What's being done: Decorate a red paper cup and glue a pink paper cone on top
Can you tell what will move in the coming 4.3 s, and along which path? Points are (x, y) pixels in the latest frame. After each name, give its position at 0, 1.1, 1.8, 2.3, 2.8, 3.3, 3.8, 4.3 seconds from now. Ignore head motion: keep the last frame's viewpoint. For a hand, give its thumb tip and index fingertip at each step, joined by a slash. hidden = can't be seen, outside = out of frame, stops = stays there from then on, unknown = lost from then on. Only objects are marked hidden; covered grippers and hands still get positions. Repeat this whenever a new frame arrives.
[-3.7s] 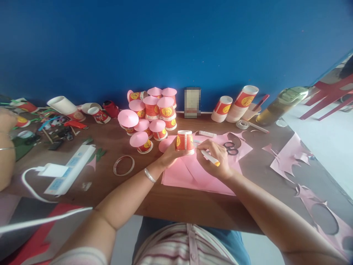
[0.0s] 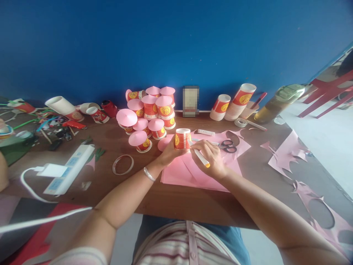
white craft knife with yellow end: (201, 156) (203, 153) (197, 160) (198, 161) (200, 157) (197, 160) (196, 162) (198, 159)
right hand: (194, 150)/(191, 150) (196, 147)/(194, 148) (191, 153)/(188, 154) (191, 153)/(187, 154) (194, 150)/(191, 151) (191, 153)/(187, 154) (190, 155)/(186, 156) (193, 152)/(188, 153)

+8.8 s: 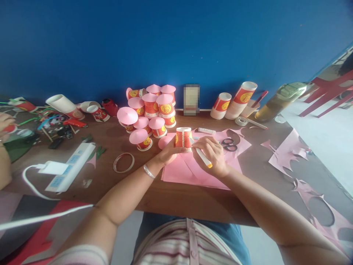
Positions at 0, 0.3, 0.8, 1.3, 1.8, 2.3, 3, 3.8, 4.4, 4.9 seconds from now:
white craft knife with yellow end: (202, 156) (202, 156) (203, 156) (201, 156) (200, 158) (200, 159) (199, 159) (198, 162) (199, 158) (198, 159)
right hand: (195, 147)/(192, 149) (196, 147)/(192, 147) (195, 148)/(193, 150) (195, 149)/(190, 148) (194, 150)/(191, 152) (194, 150)/(190, 151) (194, 151)/(189, 152) (192, 153)/(187, 155) (193, 150)/(190, 151) (193, 151)/(190, 154)

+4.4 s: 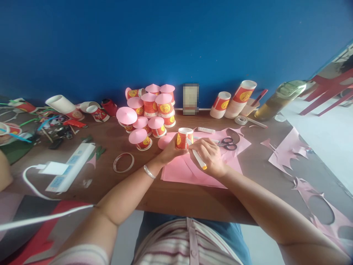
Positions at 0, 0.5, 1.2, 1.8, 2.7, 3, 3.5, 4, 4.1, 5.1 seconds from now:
white craft knife with yellow end: (198, 158) (198, 159) (198, 158) (197, 158) (196, 158) (196, 159) (196, 161) (194, 160) (195, 161) (204, 143)
right hand: (192, 150)/(189, 151) (193, 150)/(189, 153) (192, 150)/(188, 150) (192, 151)/(188, 154) (191, 150)/(187, 150) (191, 151)/(188, 154) (191, 152)/(188, 156) (190, 153)/(185, 155) (189, 153)/(186, 155) (199, 140)/(195, 137)

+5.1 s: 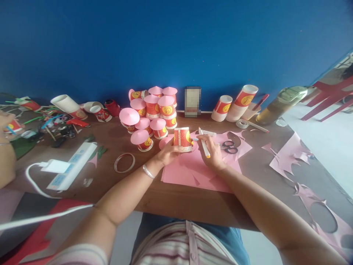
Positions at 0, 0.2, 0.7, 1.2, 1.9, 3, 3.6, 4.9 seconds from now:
white craft knife with yellow end: (205, 146) (203, 148) (198, 152) (199, 149) (199, 148) (197, 154) (204, 160) (197, 157)
left hand: (185, 147)/(190, 137) (186, 147)/(190, 140) (188, 146)/(189, 139) (184, 142)/(186, 136) (187, 147)/(188, 137) (190, 147)/(189, 137) (193, 150)/(190, 139) (192, 149)/(187, 140)
right hand: (200, 143)/(196, 139) (199, 146)/(194, 142) (193, 151)/(188, 147) (195, 149)/(191, 143) (195, 147)/(192, 141) (191, 151)/(188, 144) (196, 150)/(190, 148) (193, 150)/(187, 148)

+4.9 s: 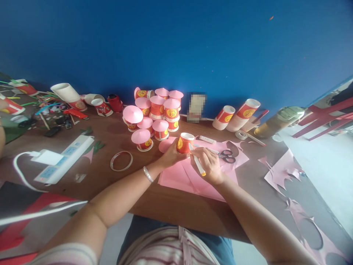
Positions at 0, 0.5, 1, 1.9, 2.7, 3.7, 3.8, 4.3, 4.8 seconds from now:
white craft knife with yellow end: (198, 163) (201, 161) (200, 163) (193, 166) (191, 168) (197, 164) (197, 164) (199, 166) (200, 162)
right hand: (195, 156)/(189, 153) (197, 155)/(191, 152) (196, 156)/(191, 155) (192, 160)/(185, 155) (191, 161)/(183, 159) (197, 158)/(188, 155) (196, 158)/(189, 155) (195, 158)/(190, 156) (197, 155)/(191, 151)

